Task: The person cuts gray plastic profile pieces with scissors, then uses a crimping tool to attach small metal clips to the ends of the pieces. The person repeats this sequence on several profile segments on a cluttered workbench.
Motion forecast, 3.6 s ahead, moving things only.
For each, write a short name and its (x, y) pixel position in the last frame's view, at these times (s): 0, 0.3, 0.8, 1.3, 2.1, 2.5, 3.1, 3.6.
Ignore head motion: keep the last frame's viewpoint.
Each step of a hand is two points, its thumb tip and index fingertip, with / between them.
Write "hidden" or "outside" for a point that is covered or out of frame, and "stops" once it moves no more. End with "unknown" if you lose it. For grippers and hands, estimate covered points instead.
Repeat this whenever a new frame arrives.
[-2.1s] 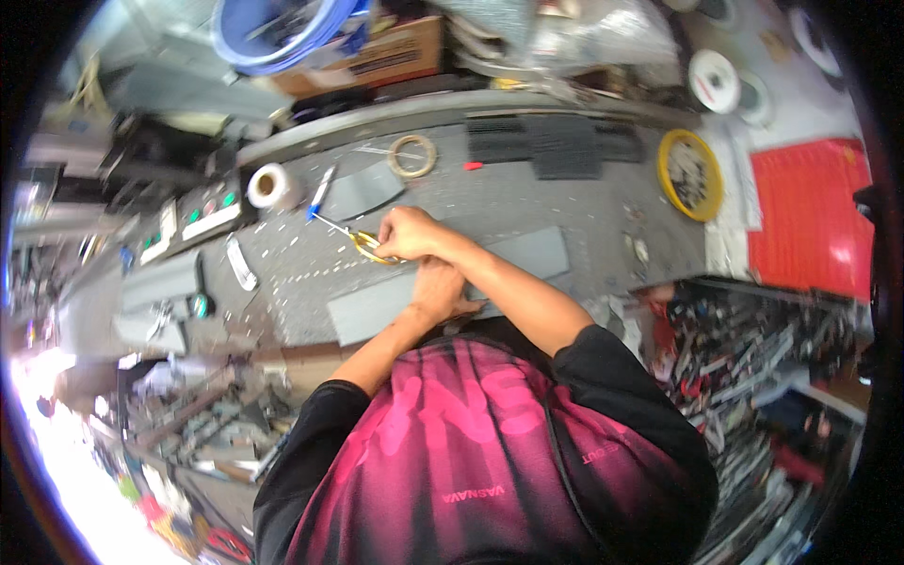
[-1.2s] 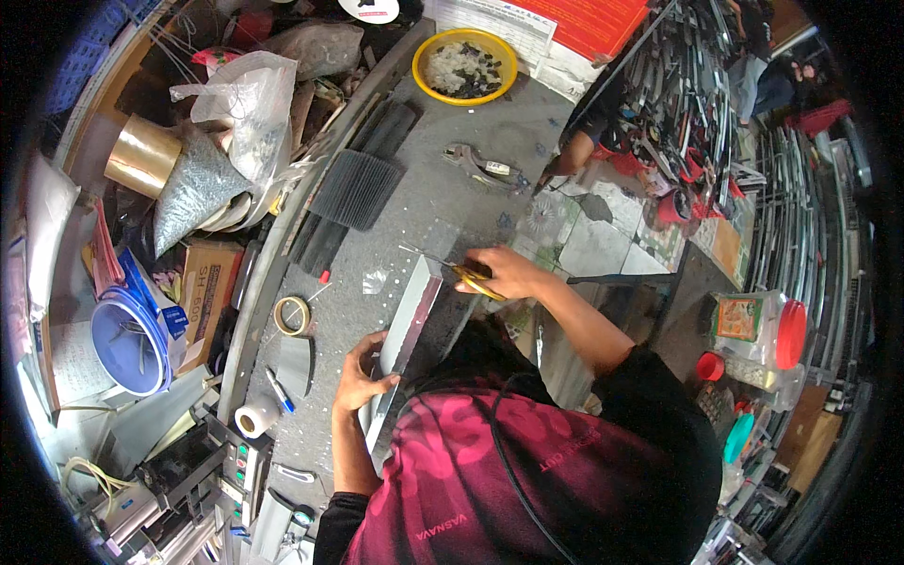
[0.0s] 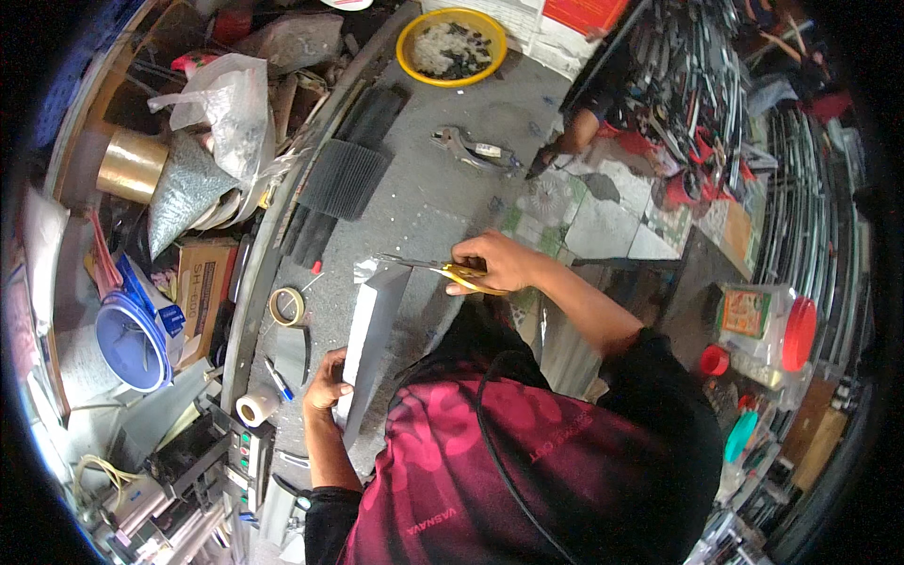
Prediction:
yellow-handled scissors: (441, 268) (438, 270) (425, 196) stops
long gray plastic profile: (371, 343) (359, 349) (382, 340) (386, 348) (381, 350) (390, 351) (398, 331) (392, 331)
metal crimping pliers: (473, 147) (473, 147) (473, 147) (473, 147) (473, 147) (473, 147) (487, 146) (437, 258)
left hand: (350, 392)/(352, 350) (340, 400)/(345, 355) (405, 355)/(373, 307) (416, 348)/(377, 315) (406, 351)/(377, 326) (403, 387)/(362, 348) (406, 374)/(365, 346) (371, 412)/(347, 389)
right hand: (451, 294)/(470, 274) (447, 291)/(467, 276) (436, 206)/(432, 192) (478, 527)/(468, 536) (441, 520)/(411, 509) (389, 428)/(352, 396) (494, 173)/(504, 142) (440, 301)/(431, 282)

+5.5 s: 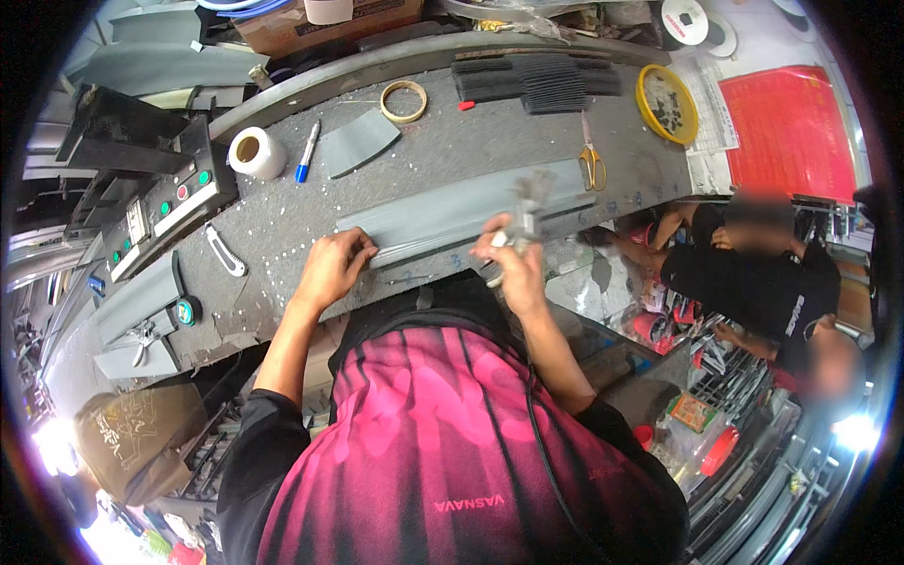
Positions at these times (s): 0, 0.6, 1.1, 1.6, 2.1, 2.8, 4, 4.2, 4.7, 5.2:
metal crimping pliers: (518, 233) (406, 271) (417, 280) (430, 258) (429, 258) (429, 247) (414, 238) (411, 241) (421, 245) (422, 247)
left hand: (372, 252)/(366, 250) (371, 239)/(365, 237) (378, 275)/(373, 265) (382, 272)/(383, 258) (377, 269)/(382, 249) (372, 260)/(372, 256) (370, 251)/(367, 245) (369, 257)/(369, 248) (372, 269)/(373, 257) (370, 285)/(379, 288)
right hand: (491, 251)/(485, 232) (409, 300)/(415, 303) (420, 300)/(428, 300) (430, 280)/(419, 261) (427, 281)/(420, 255) (424, 271)/(416, 247) (413, 265)/(402, 243) (410, 266)/(397, 243) (419, 266)/(407, 249) (424, 271)/(412, 253)

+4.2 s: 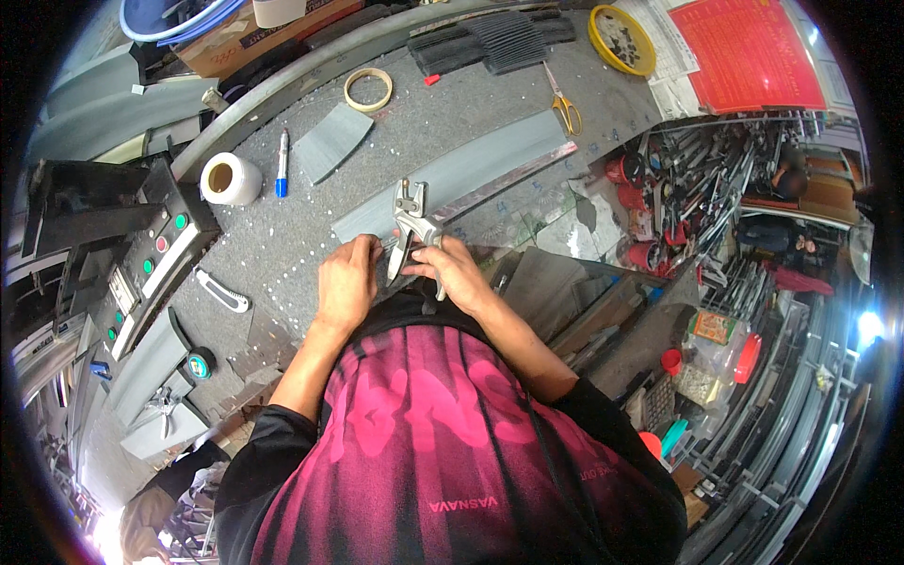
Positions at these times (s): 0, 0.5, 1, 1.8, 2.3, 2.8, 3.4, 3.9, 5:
long gray plastic profile: (455, 172) (453, 178) (450, 184) (450, 185) (446, 193) stops
metal crimping pliers: (414, 226) (424, 227) (428, 228) (433, 257) (428, 282) (430, 279) (425, 275) (423, 273) (419, 268)
left hand: (373, 253)/(370, 244) (379, 264)/(377, 252) (382, 281)/(391, 282) (372, 256)/(378, 263) (382, 271)/(385, 265) (387, 273)/(387, 265) (383, 268)/(386, 262) (380, 264)/(385, 258) (376, 261)/(382, 258)
right hand: (418, 251)/(397, 232) (426, 248)/(408, 235) (432, 252)/(415, 238) (438, 283)/(436, 269) (429, 303)/(434, 292) (428, 303)/(438, 292) (423, 300)/(429, 290) (421, 296)/(421, 287) (413, 288)/(427, 283)

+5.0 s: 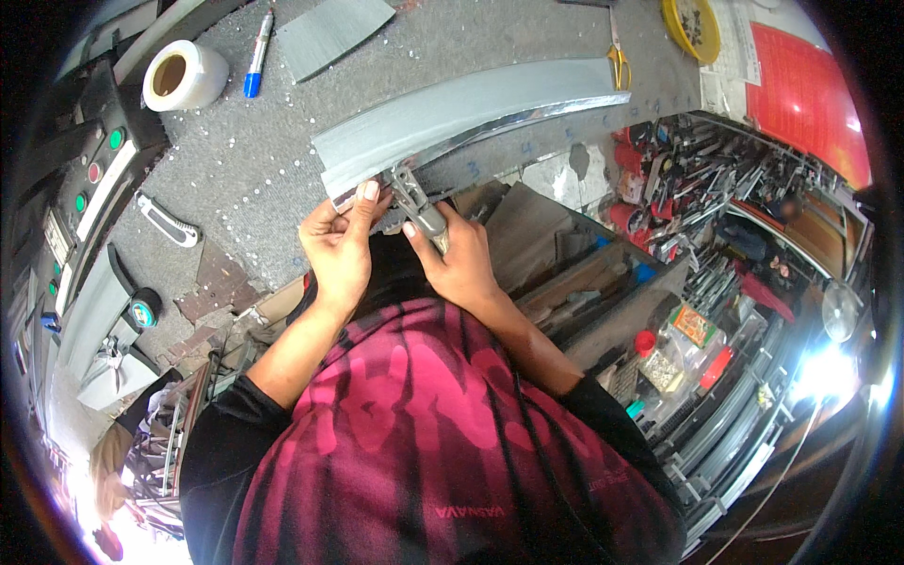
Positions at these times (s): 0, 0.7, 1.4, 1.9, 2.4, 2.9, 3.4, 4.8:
long gray plastic profile: (462, 114) (477, 116) (490, 123) (500, 120) (497, 123) (490, 121) (499, 123) (492, 117)
metal crimping pliers: (417, 205) (526, 184) (429, 168) (401, 177) (399, 178) (405, 175) (403, 175) (407, 158)
left hand: (365, 191)/(373, 186) (359, 226)/(342, 235) (361, 156)/(349, 148) (356, 149)/(348, 148) (354, 145)/(354, 136) (356, 137)/(346, 135) (353, 141)/(346, 136) (355, 127)/(350, 125)
right hand: (407, 230)/(423, 223) (520, 208)/(514, 200) (441, 197)/(441, 174) (404, 208)/(407, 189) (397, 207)/(405, 204) (399, 202)/(397, 187) (398, 199)/(409, 207) (412, 184)/(429, 194)

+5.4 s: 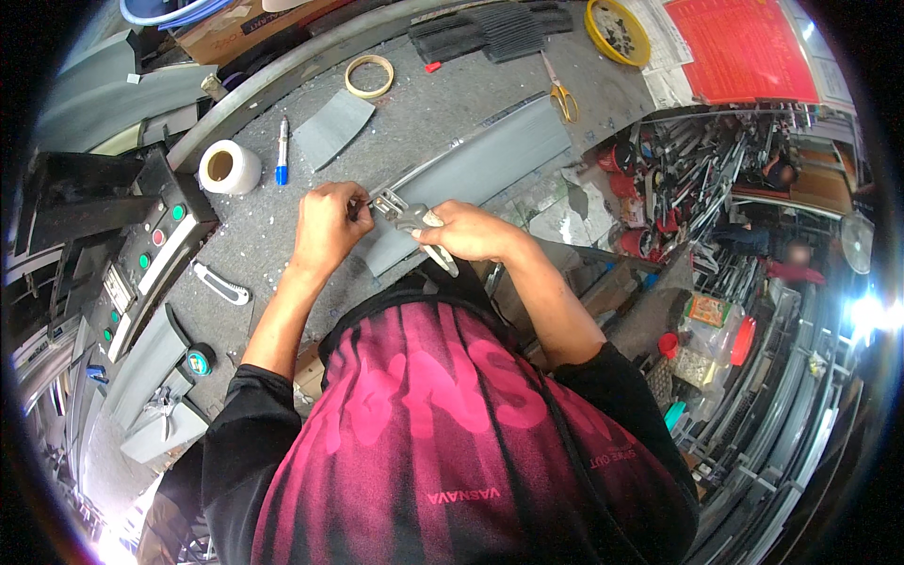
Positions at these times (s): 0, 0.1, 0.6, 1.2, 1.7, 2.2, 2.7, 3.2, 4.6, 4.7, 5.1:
long gray plastic profile: (466, 172) (467, 172) (465, 173) (464, 173) (480, 167) (474, 162) (453, 172) (449, 174) (437, 178) stops
metal crimping pliers: (407, 216) (408, 217) (407, 219) (406, 221) (411, 217) (412, 217) (410, 228) (409, 230) (406, 237) stops
left hand: (360, 210)/(360, 198) (362, 209)/(362, 197) (362, 204)/(360, 205) (357, 207)/(356, 202) (369, 225)/(368, 210) (375, 232)/(376, 214) (370, 234)/(371, 228) (365, 222)/(363, 220) (369, 228)/(361, 220) stops
right hand: (415, 238)/(430, 246) (415, 237)/(430, 246) (413, 237)/(426, 245) (412, 242)/(428, 249) (419, 234)/(444, 235) (424, 238)/(446, 244) (414, 251)/(424, 232) (413, 249)/(422, 237) (402, 261)/(410, 239) stops

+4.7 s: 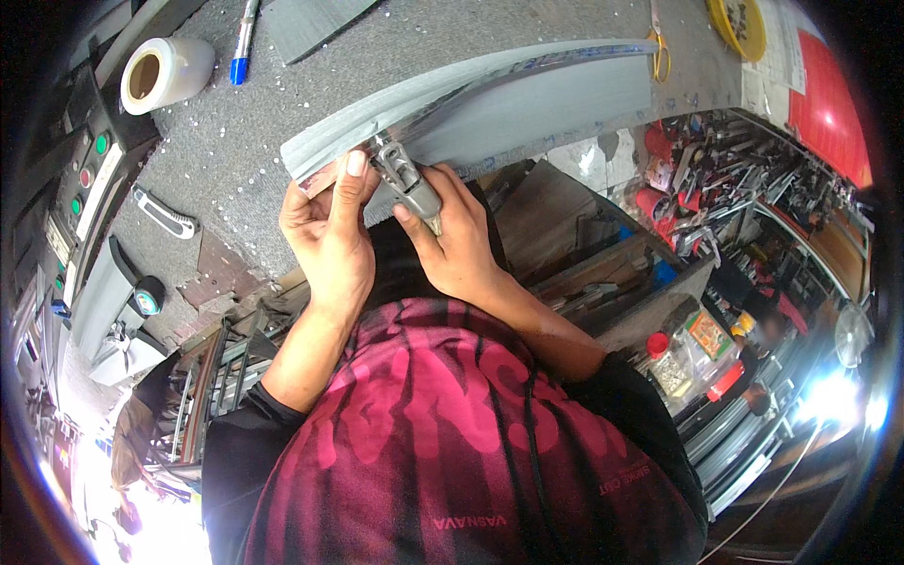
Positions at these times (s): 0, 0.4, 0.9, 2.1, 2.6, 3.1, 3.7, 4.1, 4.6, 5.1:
long gray plastic profile: (473, 106) (476, 103) (507, 89) (464, 94) (534, 92) (481, 46) (483, 62) (459, 59) (464, 58) (437, 53)
metal crimping pliers: (404, 175) (403, 178) (359, 169) (646, 88) (632, 115) (629, 74) (621, 57) (609, 28) (589, 23) (579, 18)
left hand: (350, 164)/(341, 149) (346, 167)/(340, 151) (306, 156)/(311, 146) (282, 128)/(280, 128) (554, 39)/(540, 7) (516, 14)/outside (536, 12)/(527, 7) outside (507, 7)/outside outside
right hand: (392, 210)/(410, 177) (389, 210)/(411, 186) (356, 196)/(372, 178) (641, 102)/(631, 98) (633, 118)/(617, 122) (623, 96)/(618, 90) (616, 81)/(610, 65) (609, 47)/(600, 19) (583, 45)/(583, 21) (574, 42)/(572, 18)

